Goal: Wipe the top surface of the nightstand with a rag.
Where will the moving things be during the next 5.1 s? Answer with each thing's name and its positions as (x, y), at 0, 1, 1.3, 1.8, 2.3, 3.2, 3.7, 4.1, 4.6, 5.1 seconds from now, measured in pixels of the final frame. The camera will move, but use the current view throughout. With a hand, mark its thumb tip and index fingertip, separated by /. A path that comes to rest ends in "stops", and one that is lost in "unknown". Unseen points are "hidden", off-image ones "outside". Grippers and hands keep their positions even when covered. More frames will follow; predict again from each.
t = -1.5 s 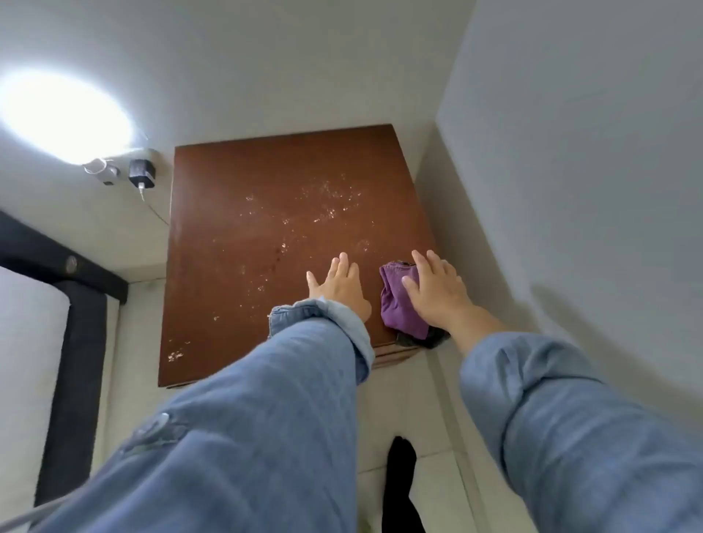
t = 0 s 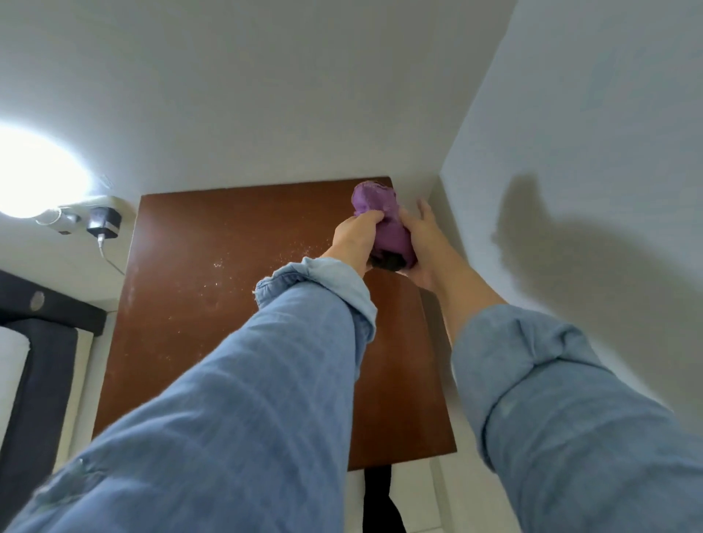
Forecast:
purple and black rag: (384, 225) (371, 186) (383, 244) (394, 341) (377, 218) (346, 294) (354, 380) (363, 416) (428, 452) (409, 384)
left hand: (388, 213)/(382, 221) (339, 237)/(326, 219) (336, 238)/(327, 220) (328, 248)/(320, 224) (312, 271)/(303, 245) (312, 269)/(302, 243) (313, 269)/(299, 247) (314, 345)/(297, 319) (314, 357)/(298, 321) (317, 356)/(300, 318)
right hand: (394, 208)/(397, 204) (355, 197)/(358, 182) (377, 258)/(367, 241) (410, 354)/(384, 335) (375, 199)/(375, 191) (348, 295)/(337, 282) (360, 382)/(346, 366) (368, 416)/(354, 397) (424, 431)/(414, 418) (414, 388)/(401, 367)

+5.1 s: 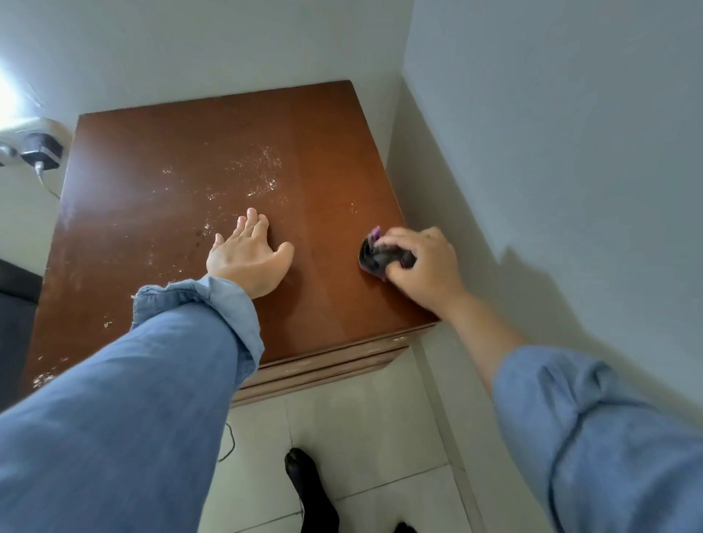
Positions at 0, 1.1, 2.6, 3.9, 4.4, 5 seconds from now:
purple and black rag: (382, 254) (344, 136) (299, 343) (246, 165) (265, 325) (226, 187)
left hand: (281, 244)/(260, 213) (226, 219)/(215, 188) (221, 220)/(211, 187) (220, 223)/(212, 187) (218, 222)/(212, 187) (151, 231)/(139, 195)
right hand: (390, 263)/(374, 244) (344, 140)/(349, 115) (323, 341)/(288, 342) (257, 172)/(238, 161) (283, 327)/(252, 317) (221, 153)/(203, 167)

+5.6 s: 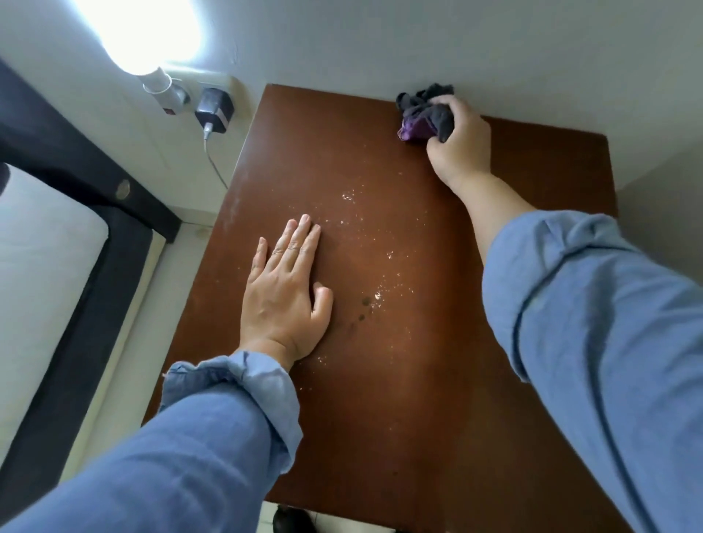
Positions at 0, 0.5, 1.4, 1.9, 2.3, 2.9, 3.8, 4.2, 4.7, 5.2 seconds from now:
purple and black rag: (425, 115) (381, 235) (365, 461) (403, 123) (355, 111) (296, 339) (319, 307) (317, 113) (288, 148) (245, 313)
left hand: (318, 279)/(316, 222) (317, 280)/(315, 222) (266, 291)/(265, 236) (255, 296)/(252, 240) (253, 295)/(251, 239) (251, 297)/(252, 239) (216, 305)/(214, 246) (224, 303)/(215, 247) (221, 302)/(215, 247) (166, 321)/(188, 279)
right hand: (437, 142)/(430, 107) (400, 252)/(378, 224) (381, 468)/(360, 419) (406, 139)/(413, 109) (374, 125)/(353, 97) (319, 353)/(287, 327) (334, 298)/(315, 263) (324, 121)/(319, 87) (299, 162)/(280, 140) (261, 334)/(238, 305)

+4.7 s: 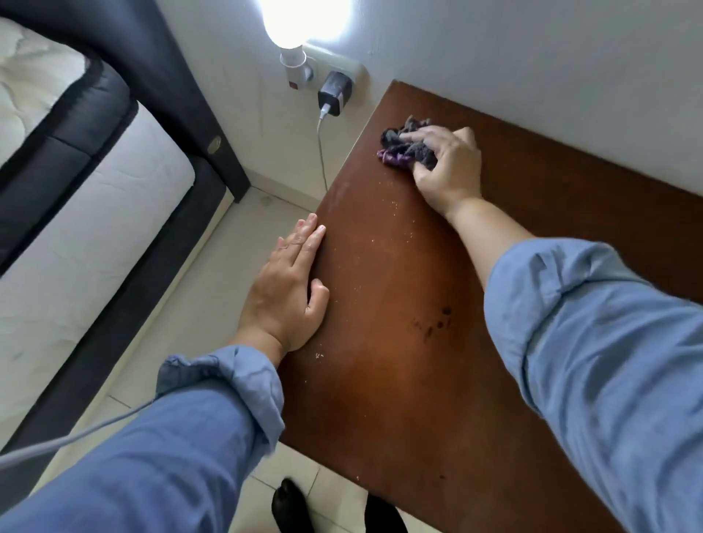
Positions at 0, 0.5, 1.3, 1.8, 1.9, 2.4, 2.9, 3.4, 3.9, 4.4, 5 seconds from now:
purple and black rag: (405, 146) (337, 293) (372, 234) (396, 94) (393, 91) (331, 201) (330, 202) (330, 202) (238, 338) (250, 502) (332, 469)
left hand: (316, 277)/(319, 224) (275, 282)/(290, 247) (280, 268)/(291, 247) (305, 257)/(307, 228) (304, 258)/(305, 228) (305, 256)/(309, 228) (305, 256)/(306, 232) (263, 381)/(269, 303) (242, 414)/(240, 358) (218, 429)/(236, 386) (243, 465)/(206, 384)
right hand: (413, 162)/(400, 136) (345, 316)/(333, 284) (381, 206)/(371, 195) (404, 107)/(400, 77) (406, 100)/(400, 70) (338, 220)/(322, 191) (336, 216)/(326, 186) (339, 218)/(327, 187) (235, 351)/(229, 327) (259, 521)/(244, 488) (337, 498)/(314, 470)

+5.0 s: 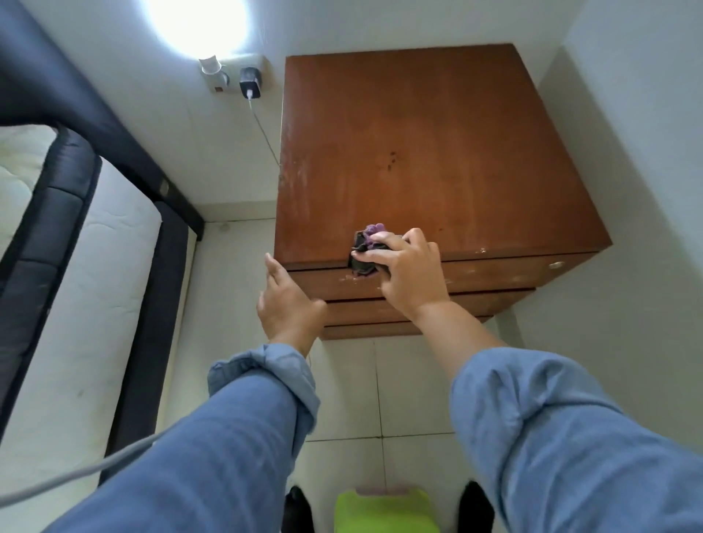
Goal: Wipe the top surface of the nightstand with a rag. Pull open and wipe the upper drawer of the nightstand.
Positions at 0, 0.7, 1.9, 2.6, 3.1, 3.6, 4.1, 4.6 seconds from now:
purple and black rag: (370, 252) (556, 242) (584, 351) (552, 312) (394, 321) (298, 325) (311, 314) (317, 276)
wooden drawer with round lock: (439, 277) (439, 277) (443, 334) (441, 337) (445, 334) (440, 337) (448, 323) (428, 288)
left hand: (315, 300)/(264, 255) (317, 300)/(260, 255) (323, 348)/(267, 312) (351, 356)/(312, 303) (311, 358)/(273, 310) (265, 350)/(271, 313) (267, 330)/(272, 298) (268, 302)/(281, 276)
right hand: (383, 270)/(360, 257) (571, 257)/(545, 235) (591, 333)/(590, 304) (561, 309)/(560, 286) (397, 329)/(393, 298) (309, 342)/(290, 318) (341, 337)/(303, 320) (329, 285)/(304, 275)

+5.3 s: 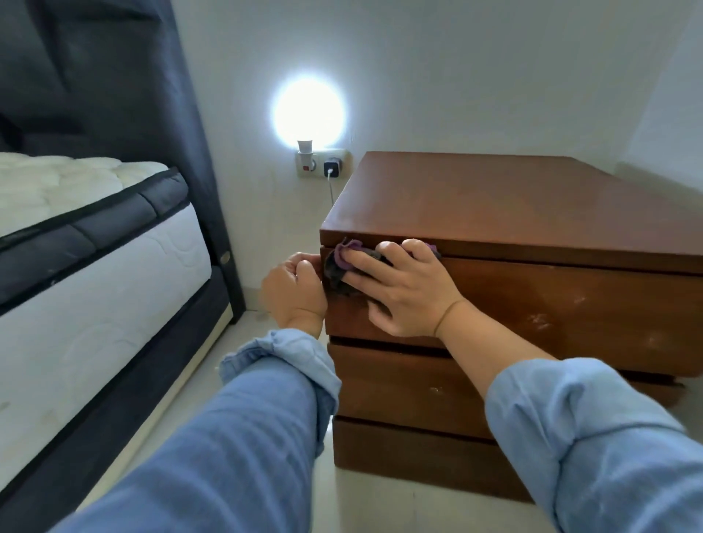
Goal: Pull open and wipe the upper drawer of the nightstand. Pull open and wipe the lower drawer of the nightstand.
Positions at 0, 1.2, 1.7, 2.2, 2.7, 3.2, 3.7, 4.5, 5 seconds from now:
purple and black rag: (357, 264) (422, 296) (515, 329) (503, 287) (672, 377) outside (642, 428) (638, 414) (633, 425)
plain wooden drawer without lock: (483, 398) (483, 398) (483, 398) (483, 398) (483, 398) (483, 398) (483, 398) (483, 398) (480, 429)
left hand: (306, 262)/(330, 261) (388, 392)/(390, 339) (389, 411)/(388, 354) (458, 405)/(471, 345) (462, 410)/(469, 347) (477, 414)/(472, 345) (462, 411)/(469, 349) (356, 339)/(328, 335) (354, 333)/(327, 350)
right hand: (368, 298)/(349, 265) (415, 322)/(413, 296) (499, 342)/(507, 323) (494, 305)/(490, 276) (676, 379)/outside outside (665, 418)/(646, 387) (640, 356)/(653, 368) (644, 362)/(681, 384)

